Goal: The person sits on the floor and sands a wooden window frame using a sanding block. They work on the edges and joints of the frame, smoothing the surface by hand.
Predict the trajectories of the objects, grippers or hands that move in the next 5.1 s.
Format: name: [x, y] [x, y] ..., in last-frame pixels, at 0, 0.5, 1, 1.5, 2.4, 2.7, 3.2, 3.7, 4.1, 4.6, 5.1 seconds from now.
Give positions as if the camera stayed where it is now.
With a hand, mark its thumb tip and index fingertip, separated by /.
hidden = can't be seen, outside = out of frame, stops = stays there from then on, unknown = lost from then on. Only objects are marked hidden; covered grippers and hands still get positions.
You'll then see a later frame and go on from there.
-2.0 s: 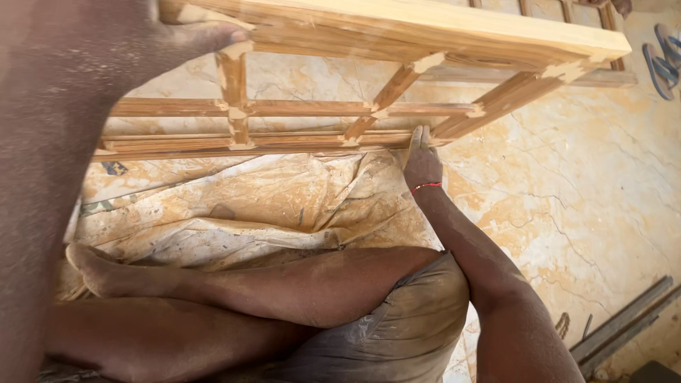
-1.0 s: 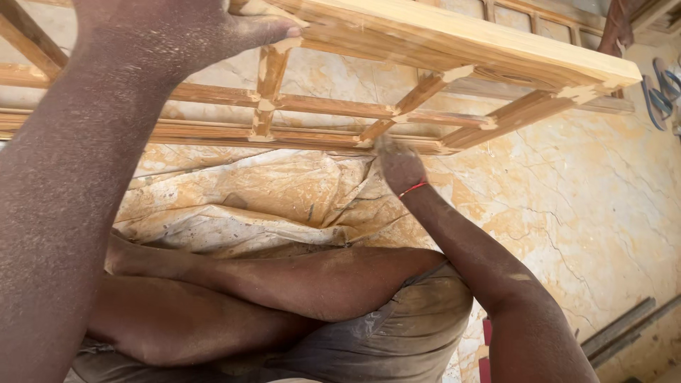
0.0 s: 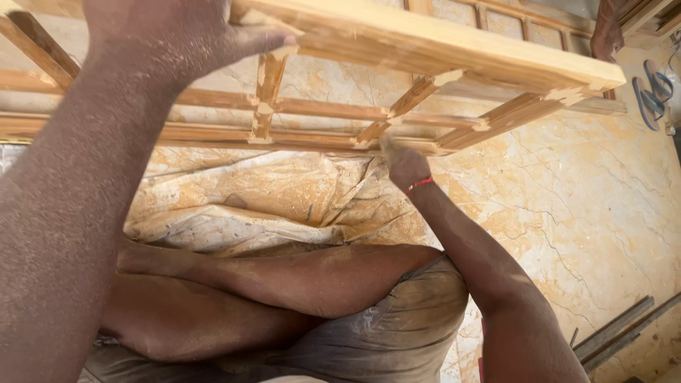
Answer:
wooden lattice window frame: [264, 106] [252, 108] [239, 112] [248, 110] [240, 110] [237, 108] [237, 110] stops
small folded sandpaper piece: [387, 140] [382, 112] [374, 113] [378, 110] [393, 102] [361, 107] [353, 105] [300, 103] [304, 108] [302, 98] [302, 105]
left hand: [276, 52]/[217, 13] [282, 56]/outside [287, 59]/[225, 1] [290, 58]/outside [286, 58]/[229, 1] [291, 58]/[235, 1] [295, 54]/outside [298, 54]/outside [295, 56]/outside [295, 58]/outside [292, 52]/outside
right hand: [393, 162]/[383, 140] [391, 134]/[383, 103] [377, 142]/[372, 112] [371, 128]/[371, 98] [387, 134]/[383, 104] [354, 135]/[351, 105] [359, 132]/[349, 95] [315, 126]/[297, 94] [322, 124]/[300, 91] [321, 129]/[298, 98] [319, 128]/[306, 103]

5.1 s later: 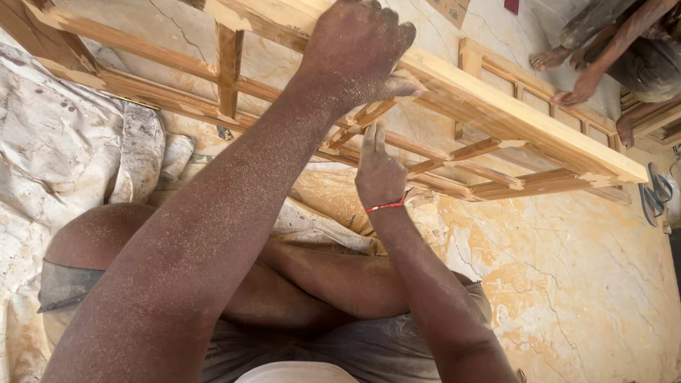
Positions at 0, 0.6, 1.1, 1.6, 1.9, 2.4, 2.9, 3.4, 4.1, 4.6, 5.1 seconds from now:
wooden lattice window frame: [352, 127] [350, 125] [358, 122] [352, 126] [353, 123] [357, 130] [398, 139] [391, 138] [386, 134] [386, 141] [385, 143]
small folded sandpaper piece: [375, 131] [427, 148] [410, 135] [375, 131] [434, 142] [422, 142] [381, 130] [386, 125] [404, 119] [398, 125] [396, 150]
left hand: [413, 94]/[388, 36] [407, 96]/[376, 39] [407, 100]/[379, 46] [415, 100]/[398, 35] [407, 95]/[384, 40] [401, 103]/[374, 51] [414, 109]/[390, 59] [374, 100]/[337, 36] [373, 99]/[324, 45] [379, 104]/[334, 45] [379, 101]/[337, 40]
right hand: [384, 153]/[377, 130] [428, 168]/[429, 139] [400, 154]/[404, 129] [377, 149]/[379, 134] [428, 162]/[429, 132] [415, 151]/[414, 131] [374, 145]/[379, 122] [374, 145]/[386, 121] [390, 148]/[412, 121] [386, 152]/[404, 121] [395, 161]/[407, 136]

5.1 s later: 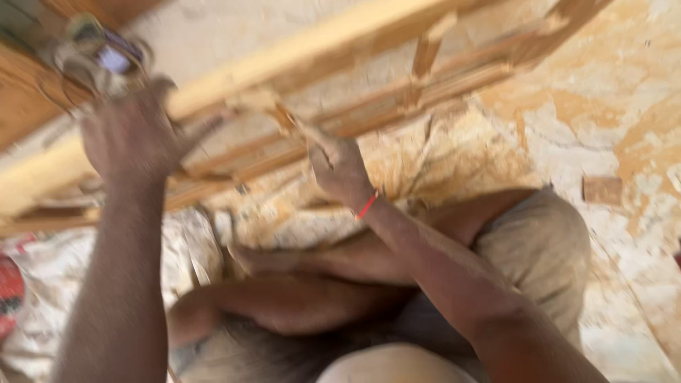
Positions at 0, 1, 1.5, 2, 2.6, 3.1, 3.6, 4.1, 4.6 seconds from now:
small folded sandpaper piece: [299, 126] [316, 144] [315, 144] [317, 144] [312, 134] [317, 137] [357, 120] [330, 137] [332, 138]
left hand: [226, 112]/[159, 101] [220, 109]/[149, 76] [231, 111]/[161, 86] [232, 115]/[164, 81] [226, 109]/[151, 70] [232, 106]/[157, 71] [223, 97]/[153, 61] [227, 102]/[162, 72] [230, 102]/[165, 71]
right hand: [310, 134]/[297, 105] [315, 146]/[310, 123] [315, 147]/[312, 130] [317, 153]/[312, 135] [318, 149]/[313, 130] [317, 146]/[314, 131] [361, 141]/[350, 112] [341, 143]/[330, 120] [348, 149]/[333, 126]

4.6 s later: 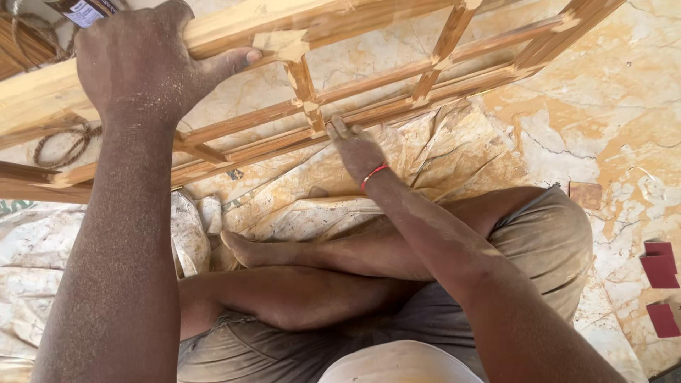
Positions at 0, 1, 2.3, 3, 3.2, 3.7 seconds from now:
small folded sandpaper piece: [336, 126] [353, 126] [381, 114] [383, 110] [404, 100] [386, 109]
right hand: [352, 139]/[338, 113] [366, 140]/[350, 117] [399, 135]/[388, 102] [390, 134]/[383, 105] [403, 127]/[394, 97] [390, 136]/[383, 108]

